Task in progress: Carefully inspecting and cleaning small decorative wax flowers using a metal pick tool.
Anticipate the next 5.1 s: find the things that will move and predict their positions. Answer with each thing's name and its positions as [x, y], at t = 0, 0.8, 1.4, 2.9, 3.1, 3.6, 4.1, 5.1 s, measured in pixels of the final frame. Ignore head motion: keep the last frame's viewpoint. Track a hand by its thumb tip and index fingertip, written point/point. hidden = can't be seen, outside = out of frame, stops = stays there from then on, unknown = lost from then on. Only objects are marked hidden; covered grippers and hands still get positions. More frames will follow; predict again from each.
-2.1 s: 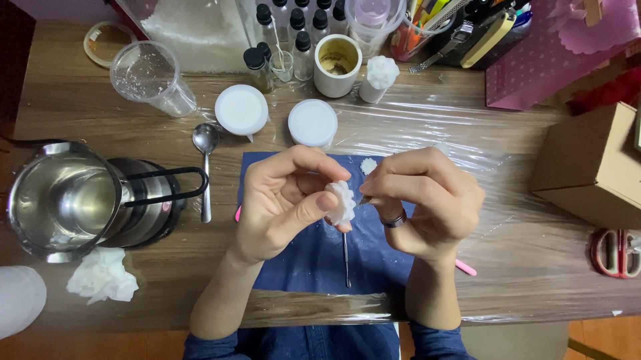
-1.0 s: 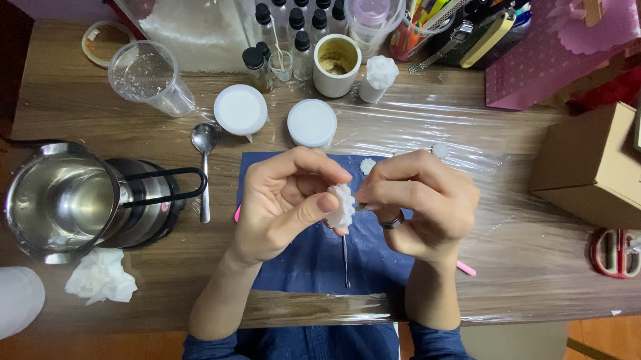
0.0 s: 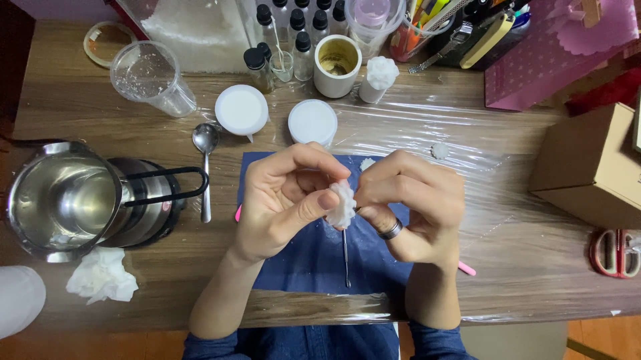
right hand: [365, 203]/[358, 205] [357, 220]/[350, 217] [358, 212]/[355, 215] [366, 204]/[361, 199] [365, 205]/[360, 200] [364, 206]/[361, 201] [364, 207]/[361, 204] [360, 211]/[355, 208]

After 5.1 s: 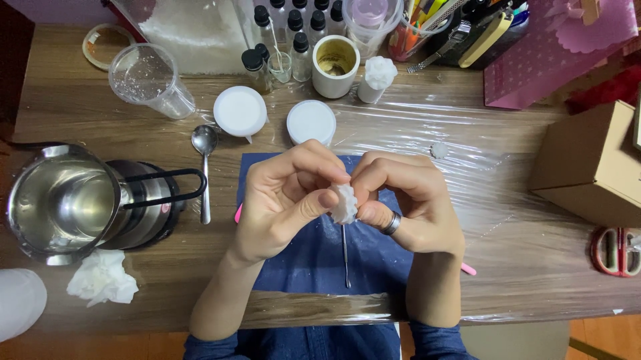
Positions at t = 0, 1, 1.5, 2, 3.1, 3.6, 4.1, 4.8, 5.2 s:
small metal pick tool: hidden hidden hidden hidden [376, 198] [366, 199] [364, 196] [362, 204] [359, 207]
right hand: [357, 211]/[353, 207] [359, 212]/[355, 209] [362, 212]/[356, 209] [362, 214]/[356, 207] [377, 199]/[374, 191] [368, 197]/[369, 190] [372, 192]/[366, 186] [368, 195]/[360, 194] [367, 202]/[356, 198]

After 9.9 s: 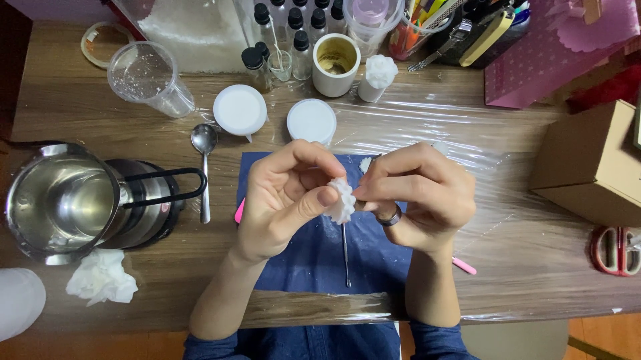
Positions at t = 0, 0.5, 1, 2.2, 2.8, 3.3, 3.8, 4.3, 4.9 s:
small metal pick tool: [360, 204] [358, 206] [352, 212] [352, 212] [353, 211] [353, 215] [358, 208] hidden hidden
right hand: [373, 193]/[360, 189] [368, 203]/[357, 196] [357, 215]/[352, 211] [356, 211]/[353, 208] [355, 212]/[349, 210] [356, 214]/[353, 214] [363, 209]/[356, 205] [360, 211]/[352, 207] [356, 213]/[348, 208]

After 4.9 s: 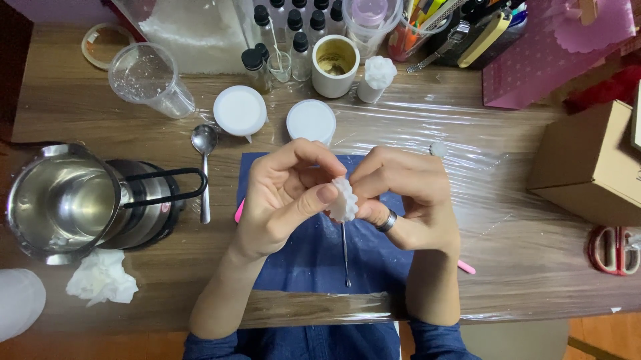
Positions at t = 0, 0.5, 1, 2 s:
small metal pick tool: hidden [355, 211] [368, 196] [365, 200]
right hand: [356, 210]/[348, 206] [360, 211]/[356, 211] [378, 194]/[369, 183] [377, 195]/[366, 187]

